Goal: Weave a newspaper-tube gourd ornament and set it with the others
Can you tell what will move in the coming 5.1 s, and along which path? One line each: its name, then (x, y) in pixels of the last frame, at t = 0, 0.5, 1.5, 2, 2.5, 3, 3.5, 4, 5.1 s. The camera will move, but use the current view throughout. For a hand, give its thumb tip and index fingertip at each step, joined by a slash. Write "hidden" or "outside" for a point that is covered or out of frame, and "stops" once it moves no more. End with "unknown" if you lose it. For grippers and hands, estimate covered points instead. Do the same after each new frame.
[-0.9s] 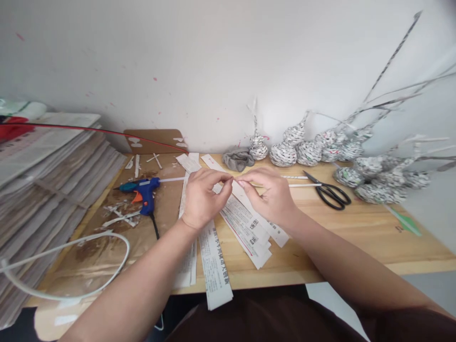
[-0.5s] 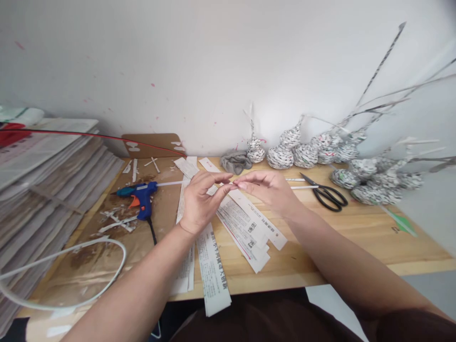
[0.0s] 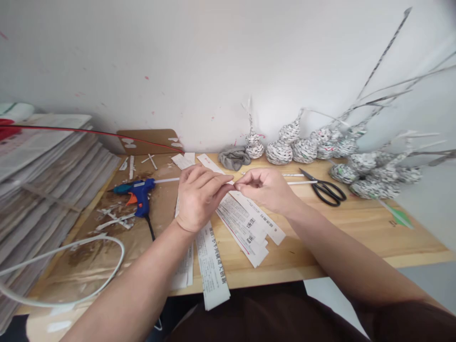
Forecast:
small rolled newspaper piece: (233, 183) (232, 183) (231, 196) (233, 196) (236, 191) (233, 180) (231, 182) (231, 179) (226, 179)
left hand: (232, 185)/(231, 177) (235, 185)/(231, 180) (237, 200)/(238, 194) (238, 197)/(239, 189) (239, 191)/(236, 180) (235, 183)/(229, 172) (229, 181)/(227, 170) (227, 179)/(224, 167) (228, 177)/(227, 178)
right hand: (235, 187)/(237, 189) (236, 186)/(232, 184) (237, 195)/(226, 200) (239, 194)/(237, 199) (238, 192)/(239, 195) (235, 182)/(233, 181) (234, 186)/(233, 187) (232, 181)/(233, 182) (234, 189)/(224, 182)

